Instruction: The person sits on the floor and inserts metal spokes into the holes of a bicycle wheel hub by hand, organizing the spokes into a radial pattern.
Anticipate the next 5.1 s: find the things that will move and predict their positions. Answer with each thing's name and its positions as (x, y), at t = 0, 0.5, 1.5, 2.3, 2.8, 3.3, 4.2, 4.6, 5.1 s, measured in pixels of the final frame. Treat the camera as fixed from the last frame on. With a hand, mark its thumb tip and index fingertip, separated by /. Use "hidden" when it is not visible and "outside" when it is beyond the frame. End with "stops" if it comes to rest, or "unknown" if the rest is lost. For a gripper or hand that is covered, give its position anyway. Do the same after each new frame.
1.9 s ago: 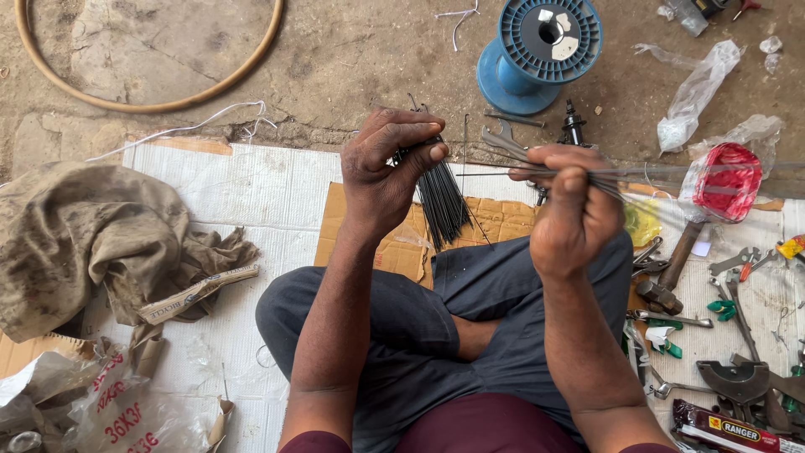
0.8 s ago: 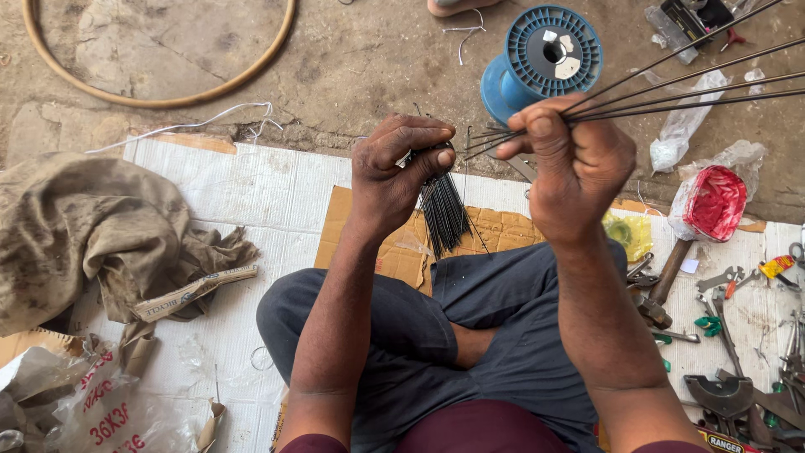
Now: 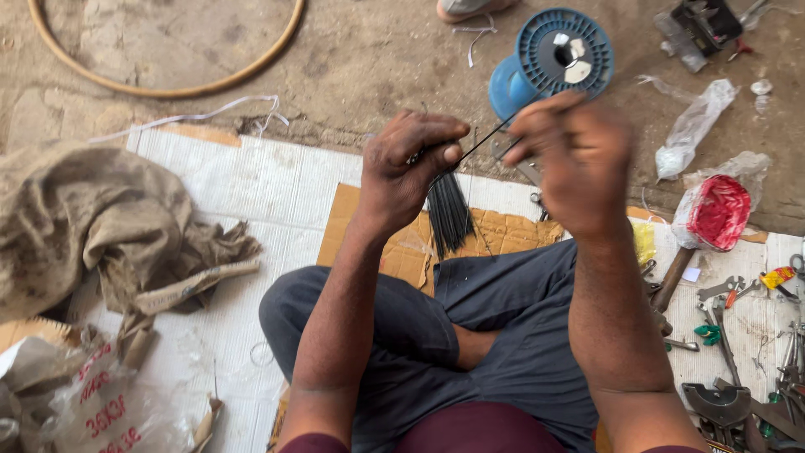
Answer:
black bicycle wheel hub with spokes: (424, 161) (424, 157) (438, 162) (445, 167) (437, 161) (439, 149) (488, 205) (495, 214) (493, 215)
small bunch of black spokes: (553, 107) (615, 85) (490, 94) (470, 148) hidden hidden hidden hidden hidden
left hand: (461, 148)/(459, 132) (459, 143)/(460, 128) (459, 146)/(463, 129) (455, 144)/(461, 129) (447, 135)/(452, 118) (430, 129)/(438, 117) (507, 170)/(519, 162) (503, 192)/(517, 178) (511, 176)/(521, 168)
right hand: (521, 107)/(513, 124) (541, 96)/(525, 113) (484, 139)/(500, 150) (479, 131)/(491, 129) (506, 179)/(505, 167) (473, 181)/(475, 178) (468, 245)/(490, 162) (489, 239)/(493, 187) (479, 238)/(488, 205)

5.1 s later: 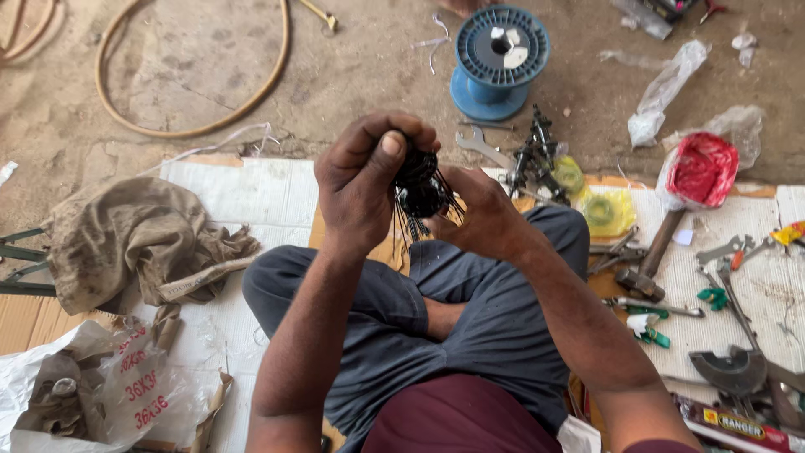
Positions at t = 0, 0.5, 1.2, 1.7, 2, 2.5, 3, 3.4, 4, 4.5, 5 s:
black bicycle wheel hub with spokes: (419, 185) (406, 194) (446, 164) (545, 143) (549, 136) (414, 204) (403, 235) (369, 203) (320, 157) (322, 174) (309, 176)
left hand: (398, 137)/(414, 133) (401, 145)/(418, 138) (450, 225)/(427, 145) (463, 238)/(460, 227) (360, 125)/(358, 128) (333, 57)/(314, 58) (311, 129)/(292, 95) (346, 209)/(335, 195) (218, 136)/(266, 137) (184, 164)/(266, 166) (184, 161)/(253, 167)
right hand: (428, 217)/(429, 184) (407, 224)/(402, 180) (483, 201)/(476, 178) (601, 147)/(599, 123) (566, 192)/(561, 146) (402, 172)/(387, 119) (358, 128)/(351, 137) (277, 196)/(263, 174) (423, 136)/(426, 122) (421, 185)/(438, 166) (449, 174)/(453, 178)

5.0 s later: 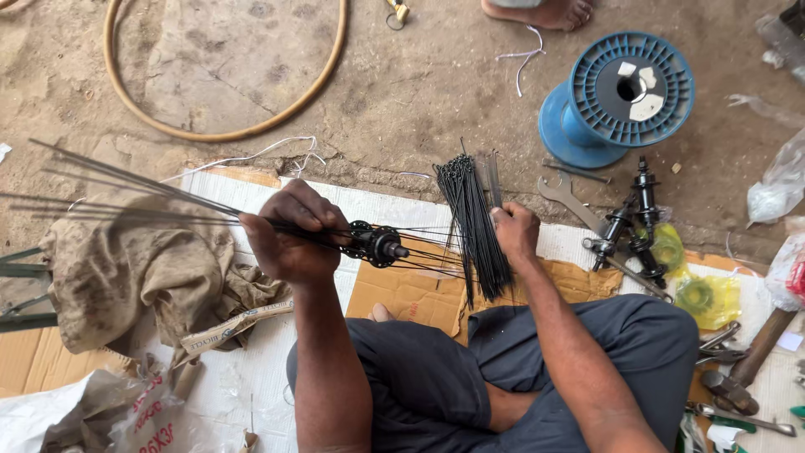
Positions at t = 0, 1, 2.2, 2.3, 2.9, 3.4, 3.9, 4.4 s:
black bicycle wheel hub with spokes: (374, 243) (459, 291) (485, 301) (486, 308) (489, 321) (483, 320) (425, 247) (436, 247)
small bunch of black spokes: (499, 208) (662, 218) (681, 367) (684, 403) (685, 402) (581, 350) (641, 326) (633, 300)
left hand: (239, 224)/(312, 228) (371, 235)/(400, 249) (408, 243)/(429, 262) (409, 250)/(430, 268) (398, 261)/(423, 281) (390, 246)/(422, 269) (347, 135)/(379, 166) (352, 135)/(388, 165)
right hand: (495, 211)/(499, 215) (641, 237)/(627, 241) (651, 352)/(647, 323) (628, 364)/(620, 329) (649, 388)/(635, 351) (543, 307)/(531, 292) (597, 327)/(566, 299) (578, 303)/(550, 281)

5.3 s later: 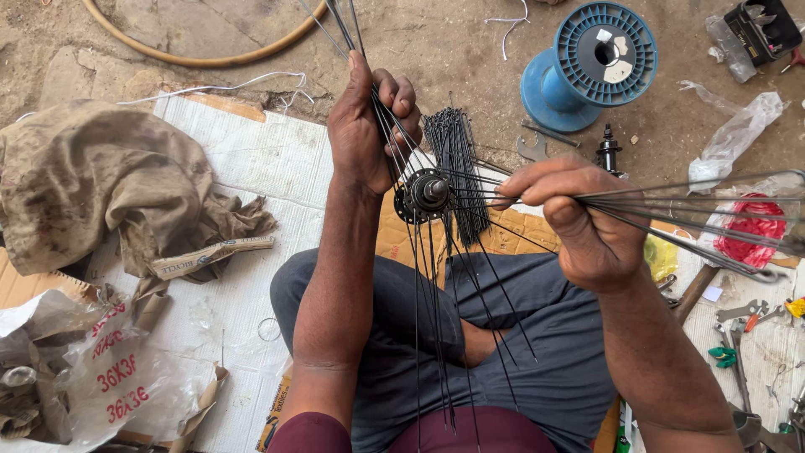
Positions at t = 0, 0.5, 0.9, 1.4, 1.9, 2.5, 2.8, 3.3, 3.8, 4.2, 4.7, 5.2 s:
black bicycle wheel hub with spokes: (423, 195) (425, 180) (460, 165) (465, 161) (465, 155) (461, 161) (461, 159) (458, 156) (457, 154) (446, 144) (465, 152) (469, 153)
small bunch of black spokes: (604, 203) (635, 221) (659, 235) (649, 221) (643, 209) (634, 230) (616, 238) (601, 234) (543, 197) (683, 220) (629, 258) (617, 258)
left hand: (344, 60)/(382, 100) (319, 62)/(360, 93) (319, 95)/(367, 116) (321, 110)/(371, 127) (326, 114)/(376, 127) (317, 112)/(367, 130) (318, 115)/(367, 131) (312, 112)/(361, 126) (311, 104)/(360, 121) (307, 96)/(348, 117) (321, 108)/(366, 125) (324, 114)/(371, 130)
right hand: (554, 208)/(529, 199) (537, 185)/(526, 171) (657, 230)/(624, 222) (615, 207)/(586, 193) (607, 194)/(581, 181) (604, 223)/(574, 206) (576, 226)/(560, 211) (558, 216)/(549, 204) (517, 188)/(523, 182) (643, 190)/(626, 194) (585, 255)/(556, 226) (578, 253)/(548, 229)

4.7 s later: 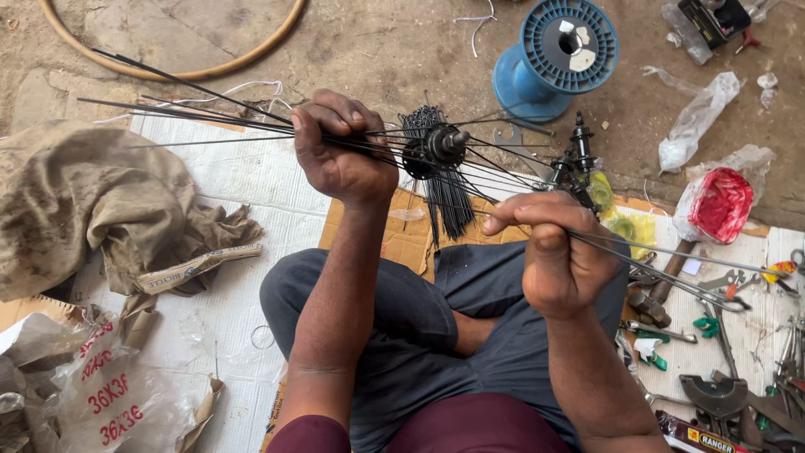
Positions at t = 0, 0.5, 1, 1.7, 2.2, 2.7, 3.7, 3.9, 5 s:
black bicycle wheel hub with spokes: (434, 150) (436, 150) (436, 151) (431, 172) (439, 177) (446, 170) (445, 181) (445, 184) (409, 184)
small bunch of black spokes: (591, 239) (581, 239) (555, 243) (648, 286) (617, 243) (599, 231) hidden hidden hidden
left hand: (288, 117)/(334, 130) (290, 122)/(339, 134) (288, 125)/(338, 138) (321, 114)/(359, 139) (352, 124)/(383, 142) (363, 130)/(391, 149) (338, 122)/(373, 145) (332, 123)/(368, 147) (212, 137)/(299, 140)
right hand: (550, 240)/(522, 214) (544, 239)/(516, 218) (524, 246)/(501, 228) (603, 283)/(566, 257) (598, 232)/(566, 208) (547, 208)/(528, 185) (485, 206)/(508, 167) (442, 221)/(479, 151) (473, 175)/(479, 178)

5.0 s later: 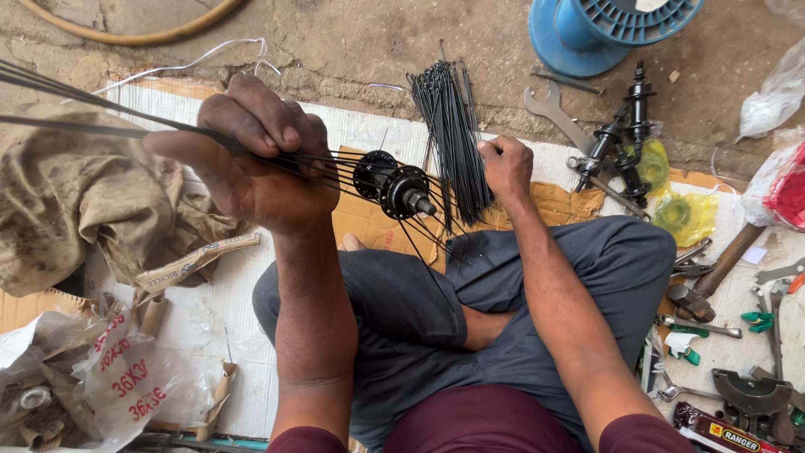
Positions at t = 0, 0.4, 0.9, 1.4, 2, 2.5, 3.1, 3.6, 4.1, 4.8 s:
black bicycle wheel hub with spokes: (392, 185) (393, 176) (415, 194) (421, 203) (426, 202) (368, 215) (377, 222) (406, 216) (427, 232) (442, 223)
single black spoke: (483, 145) (514, 165) (659, 259) (612, 228) hidden hidden hidden hidden hidden hidden
small bunch of black spokes: hidden hidden hidden hidden hidden hidden (491, 118) (572, 120) (597, 191) (578, 181)
left hand: (156, 158)/(260, 148) (173, 134)/(272, 133) (226, 148)/(313, 149) (236, 153)/(328, 157) (234, 145)/(322, 155) (197, 237)/(294, 215) (113, 201)/(244, 194) (183, 113)/(283, 149) (214, 116)/(313, 154) (264, 118)/(341, 148)
right hand: (480, 144)/(487, 147) (540, 155)/(545, 141) (654, 256)/(696, 236) (484, 212)/(501, 198) (495, 223)/(511, 189) (455, 153)/(480, 130) (482, 131)/(479, 142) (546, 141)/(539, 137) (575, 212)/(564, 206) (576, 218)/(575, 215)

